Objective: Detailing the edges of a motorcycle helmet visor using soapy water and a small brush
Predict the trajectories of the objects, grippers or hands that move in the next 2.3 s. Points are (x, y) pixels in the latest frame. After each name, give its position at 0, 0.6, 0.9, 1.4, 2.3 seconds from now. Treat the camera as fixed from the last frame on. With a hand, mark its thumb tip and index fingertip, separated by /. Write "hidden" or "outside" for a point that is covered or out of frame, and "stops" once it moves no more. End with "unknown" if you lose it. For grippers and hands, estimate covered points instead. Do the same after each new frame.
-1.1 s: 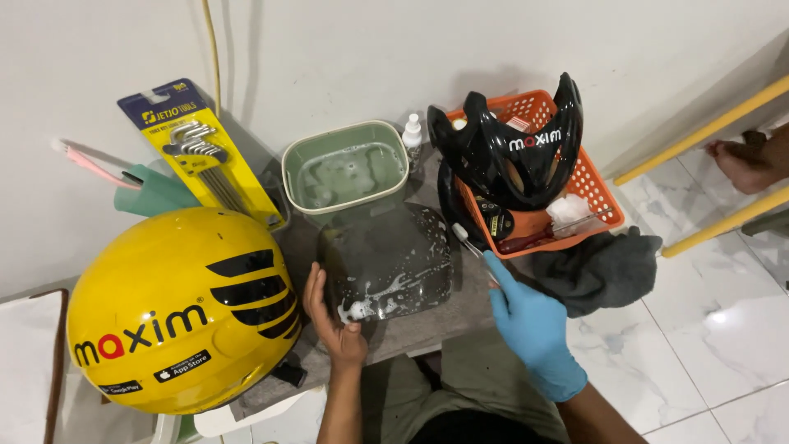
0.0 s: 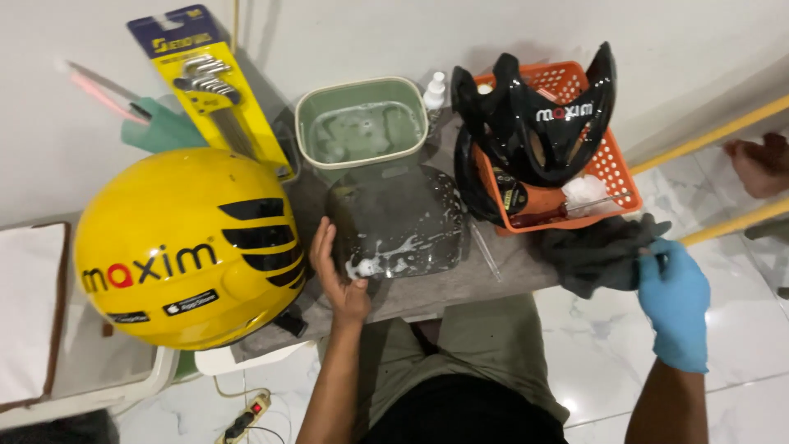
dark gray cleaning cloth: (600, 255) (642, 254) (351, 245) (355, 246) (401, 215)
left hand: (361, 281)/(330, 229) (366, 284)/(332, 226) (359, 271)/(326, 224) (353, 244)/(328, 225) (356, 251)/(337, 228)
right hand: (647, 252)/(648, 255) (688, 302)/(666, 250) (328, 307)/(326, 272) (370, 290)/(362, 265) (409, 283)/(391, 227)

